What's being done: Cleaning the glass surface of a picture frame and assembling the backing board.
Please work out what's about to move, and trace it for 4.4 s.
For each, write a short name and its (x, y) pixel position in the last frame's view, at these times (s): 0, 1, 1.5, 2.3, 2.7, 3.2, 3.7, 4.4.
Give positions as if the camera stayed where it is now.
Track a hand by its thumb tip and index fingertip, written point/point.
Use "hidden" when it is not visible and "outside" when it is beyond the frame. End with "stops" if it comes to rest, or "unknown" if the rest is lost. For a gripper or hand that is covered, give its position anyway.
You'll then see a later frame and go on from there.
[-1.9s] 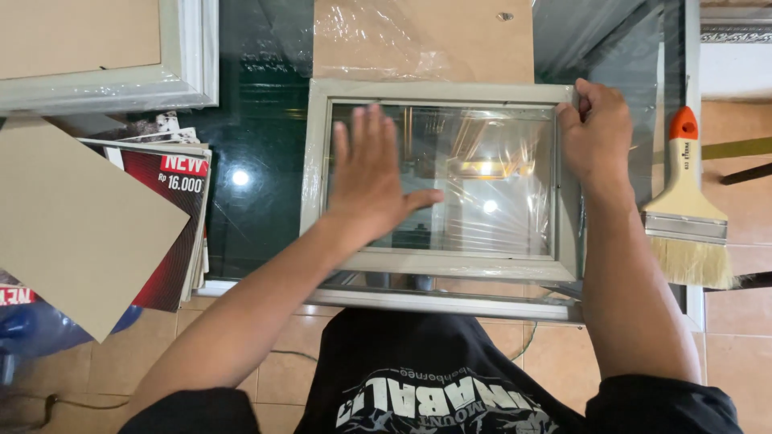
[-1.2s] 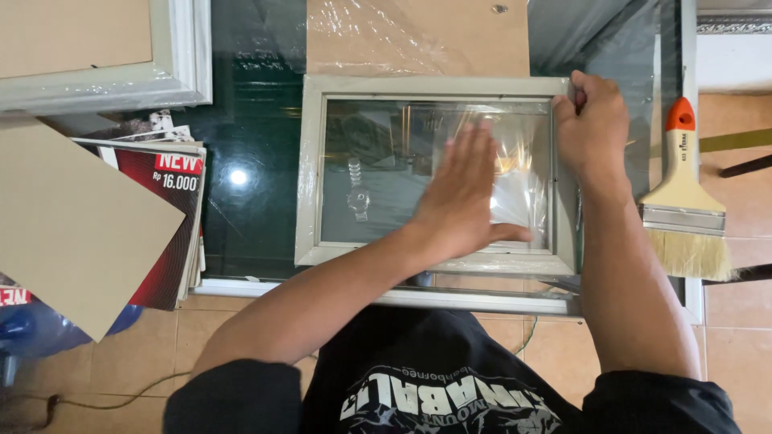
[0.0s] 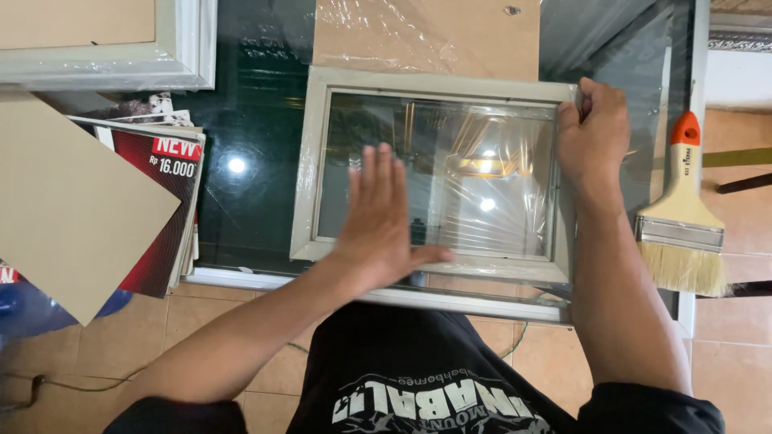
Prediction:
blue-grey cleaning cloth: hidden hidden hidden hidden (523, 212) (495, 159) (323, 118) (475, 163)
left hand: (461, 253)/(402, 161) (574, 252)/(530, 148) (433, 181)/(363, 111) (591, 275)/(557, 163) (543, 230)/(536, 155) (316, 103)/(307, 74) (319, 100)/(313, 78) (308, 97)/(305, 71)
right hand: (571, 108)/(580, 90) (571, 112)/(584, 92) (568, 113)/(583, 93) (573, 111)/(585, 89) (573, 110)/(602, 83) (495, 187)/(503, 143) (327, 172)/(337, 123) (427, 208)/(479, 160)

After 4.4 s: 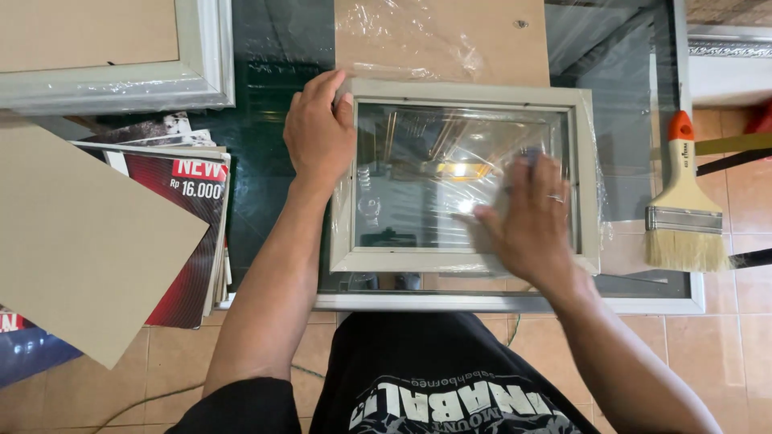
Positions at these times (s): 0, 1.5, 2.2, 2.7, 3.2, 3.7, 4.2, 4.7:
blue-grey cleaning cloth: (526, 166) (507, 173) (432, 215) (372, 173) (483, 135) (550, 130) (535, 183) (521, 135)
right hand: (470, 211)/(515, 164) (471, 227)/(507, 168) (448, 260)/(430, 224) (356, 255)/(374, 179) (440, 190)/(478, 135) (503, 161)/(540, 120) (491, 223)/(534, 173) (478, 162)/(516, 121)

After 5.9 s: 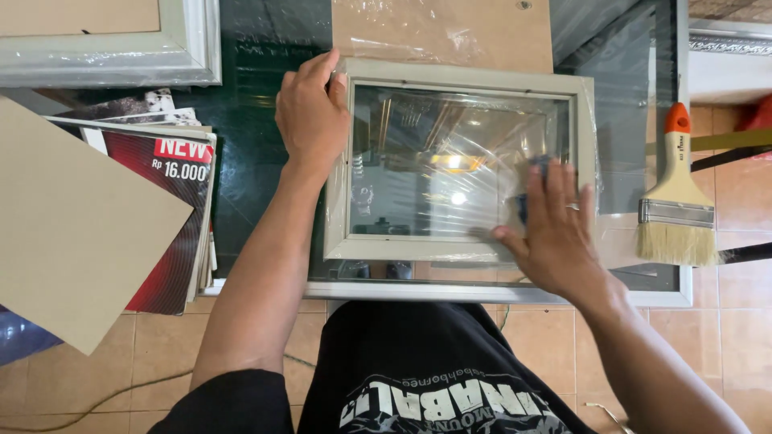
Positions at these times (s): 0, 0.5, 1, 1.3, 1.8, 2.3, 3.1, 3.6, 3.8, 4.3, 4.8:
blue-grey cleaning cloth: (534, 187) (368, 167) (536, 205) (399, 206) (363, 155) (398, 110) (615, 52) stops
wide paintbrush with orange-tipped handle: (678, 194) (678, 194) (678, 194) (678, 194) (678, 194) (678, 194) (675, 202) (552, 130) (407, 94) (592, 100) (626, 151)
left hand: (338, 78)/(336, 53) (336, 81)/(335, 55) (339, 82)/(339, 57) (338, 81)/(336, 55) (337, 82)/(337, 57) (340, 82)/(340, 58) (343, 93)/(337, 59) (340, 91)/(335, 62) (339, 90)/(339, 64) (348, 90)/(334, 61) (346, 87)/(334, 59)
right hand: (492, 227)/(530, 171) (367, 204)/(358, 147) (569, 237)/(521, 211) (448, 230)/(402, 221) (405, 157)/(369, 172) (421, 140)/(395, 114) (663, 174)/(696, 179) (575, 105)/(564, 94) (389, 109)/(394, 66) (574, 117)/(576, 76) (615, 150)/(612, 120)

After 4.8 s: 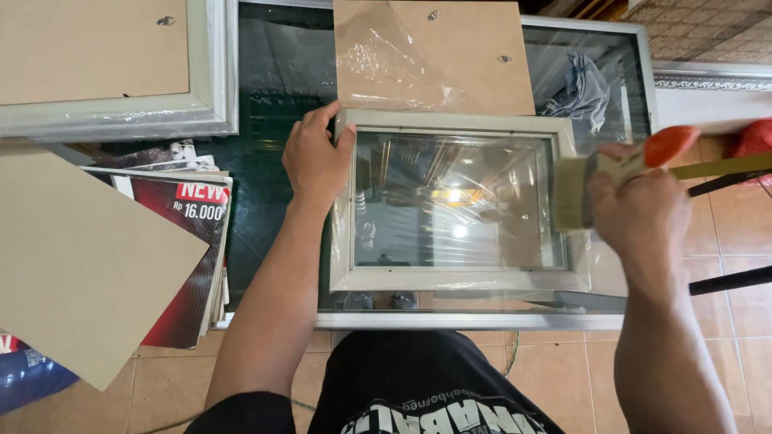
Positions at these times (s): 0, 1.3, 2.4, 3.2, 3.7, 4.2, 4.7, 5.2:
wide paintbrush with orange-tipped handle: (600, 183) (524, 164) (414, 250) (411, 262) (402, 269) (461, 178) (486, 146) (486, 139)
left hand: (347, 130)/(335, 106) (346, 134)/(336, 110) (348, 133)/(335, 108) (373, 143)/(372, 115) (413, 272)/(414, 242) (460, 185)/(445, 154) (480, 157)/(474, 133) (477, 144)/(475, 122)
right hand: (593, 180)/(588, 153) (527, 193)/(518, 174) (425, 257)/(402, 236) (422, 284)/(414, 265) (457, 265)/(466, 196) (563, 142)/(560, 129) (559, 143)/(559, 123) (559, 142)/(558, 122)

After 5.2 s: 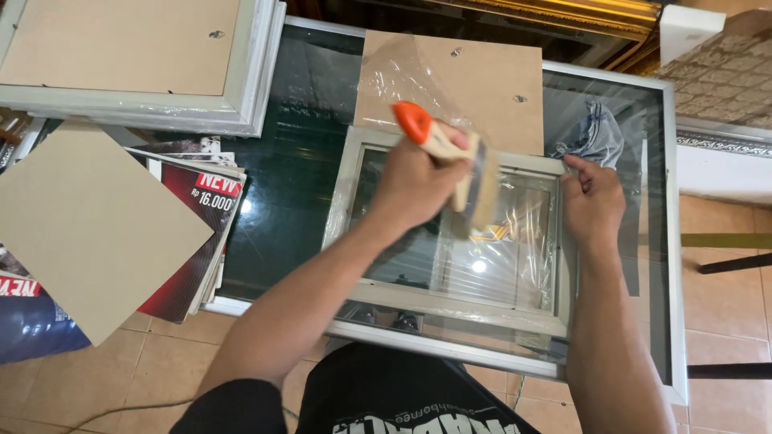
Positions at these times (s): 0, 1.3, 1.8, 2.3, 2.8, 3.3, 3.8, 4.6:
wide paintbrush with orange-tipped handle: (456, 160) (327, 197) (456, 260) (407, 226) (354, 259) (636, 237) (627, 232) (627, 232)
thin beige cardboard sheet: (92, 231) (92, 231) (92, 231) (92, 231) (92, 231) (92, 231) (92, 231) (204, 166)
left hand: (465, 168)/(466, 148) (340, 214)/(355, 201) (459, 269)/(471, 250) (405, 241)/(407, 209) (353, 136)/(359, 122) (377, 131)/(364, 125) (94, 189)/(38, 176) (212, 347)/(207, 323)
right hand: (567, 180)/(568, 160) (562, 182)/(568, 162) (562, 181)/(569, 161) (419, 258)/(416, 198) (387, 273)/(368, 252) (656, 242)/(659, 234) (446, 168)/(476, 114) (472, 299)/(482, 200)

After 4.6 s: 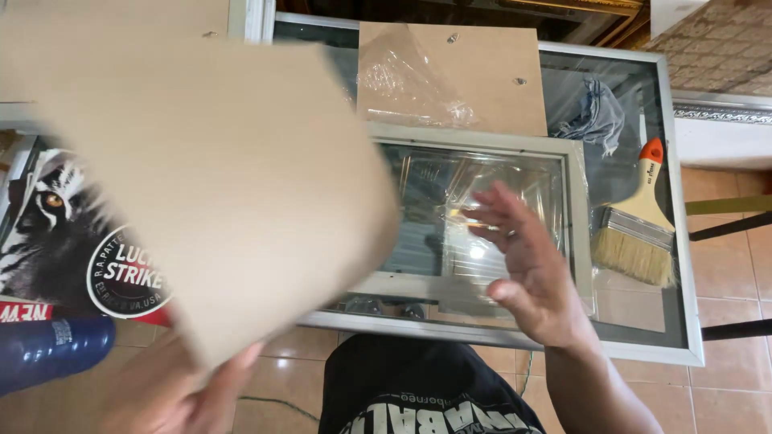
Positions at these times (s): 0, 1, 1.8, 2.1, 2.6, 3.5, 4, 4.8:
thin beige cardboard sheet: (211, 175) (463, 208) stops
piece of clear plastic film: (405, 87) (405, 87) (405, 87) (410, 73) (448, 225) (454, 220) (444, 209) (438, 215)
left hand: (236, 359)/(229, 335) (389, 186)/(353, 136) (353, 75)/(324, 60) (372, 48)/(366, 46) (430, 226)/(450, 218) (407, 230)/(404, 232) (428, 322)/(428, 238) (485, 317)/(477, 248)
right hand: (502, 290)/(501, 190) (553, 249)/(609, 207) (505, 255)/(500, 220) (530, 273)/(524, 242) (501, 197)/(456, 175) (549, 226)/(518, 213) (481, 303)/(479, 251) (528, 202)/(550, 146)

